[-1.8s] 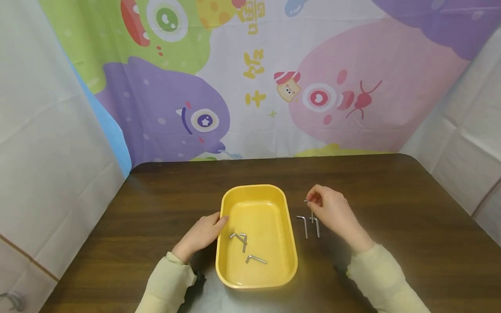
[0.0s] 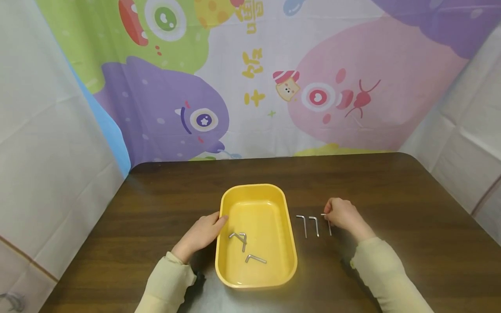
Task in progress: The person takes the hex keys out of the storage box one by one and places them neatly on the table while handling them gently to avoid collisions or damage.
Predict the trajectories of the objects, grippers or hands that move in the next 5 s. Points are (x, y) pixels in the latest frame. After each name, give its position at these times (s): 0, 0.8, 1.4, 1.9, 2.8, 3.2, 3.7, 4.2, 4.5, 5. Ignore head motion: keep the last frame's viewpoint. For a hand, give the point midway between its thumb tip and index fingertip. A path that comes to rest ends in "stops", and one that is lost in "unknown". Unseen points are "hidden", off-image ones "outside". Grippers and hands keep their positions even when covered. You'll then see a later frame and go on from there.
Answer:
right hand: (320, 214) (320, 215) (320, 215) (320, 217) (317, 207) (309, 205) (297, 205) (278, 209) (265, 216) (251, 234)

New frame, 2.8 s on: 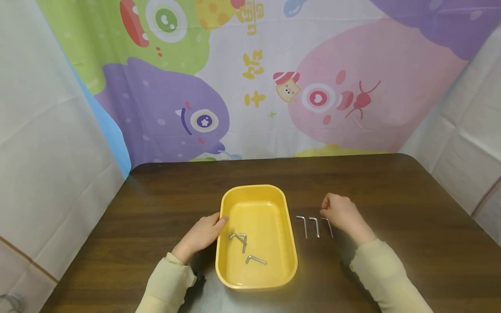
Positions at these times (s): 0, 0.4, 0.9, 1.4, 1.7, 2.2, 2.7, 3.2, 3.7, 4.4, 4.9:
right hand: (317, 208) (309, 206) (297, 206) (278, 209) (265, 217) (252, 234) (248, 246) (250, 249) (253, 255) stops

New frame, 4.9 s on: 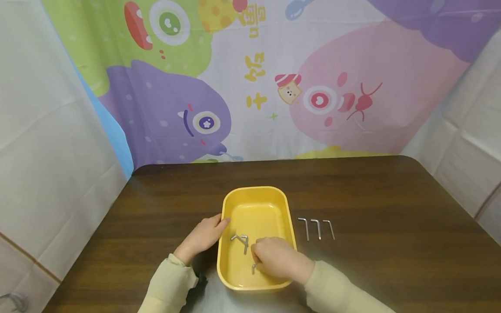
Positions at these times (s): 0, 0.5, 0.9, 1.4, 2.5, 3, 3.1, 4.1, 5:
silver hex key: (255, 265) (255, 262) (255, 254) (257, 249) (274, 229) (281, 220) (283, 218) (309, 202) (332, 211)
right hand: (258, 258) (258, 254) (258, 246) (257, 242) (272, 225) (280, 217) (281, 215) (303, 200) (323, 201)

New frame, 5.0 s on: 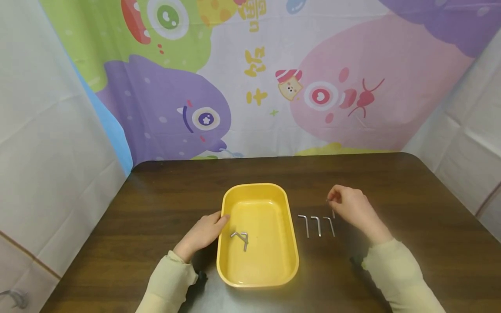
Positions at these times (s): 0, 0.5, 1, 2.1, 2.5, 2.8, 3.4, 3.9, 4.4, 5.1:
silver hex key: (333, 209) (341, 220) (343, 224) stops
right hand: (323, 198) (331, 211) (334, 217) (334, 217) (335, 216) (334, 214) (328, 207) (323, 202) (316, 202) (290, 201)

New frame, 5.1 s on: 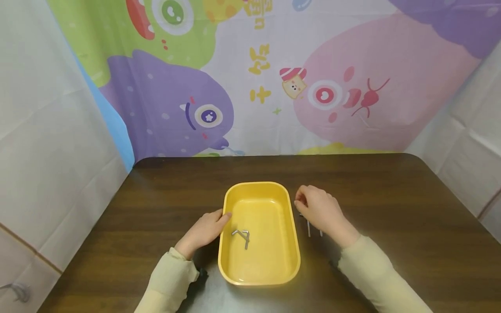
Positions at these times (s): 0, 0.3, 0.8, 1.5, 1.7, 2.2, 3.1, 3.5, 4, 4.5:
short silver hex key: (239, 232) (239, 232) (239, 232) (239, 232) (239, 232) (239, 232) (237, 232) (238, 234) (242, 231) (243, 221)
right hand: (293, 201) (275, 203) (259, 215) (254, 222) (252, 216) (246, 208) (242, 228) (241, 228) (245, 224) (246, 215)

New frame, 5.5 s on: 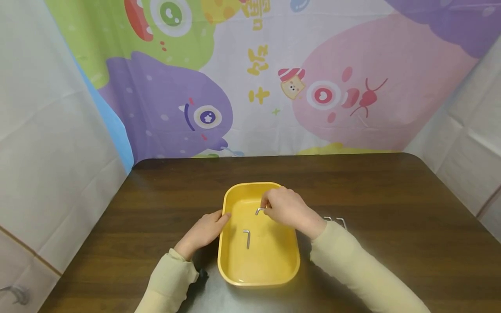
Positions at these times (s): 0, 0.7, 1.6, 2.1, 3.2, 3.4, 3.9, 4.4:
short silver hex key: (261, 210) (289, 204) (327, 207) (341, 209) (353, 218) stops
right hand: (261, 207) (289, 203) (323, 205) (337, 210) (348, 218) (349, 218) stops

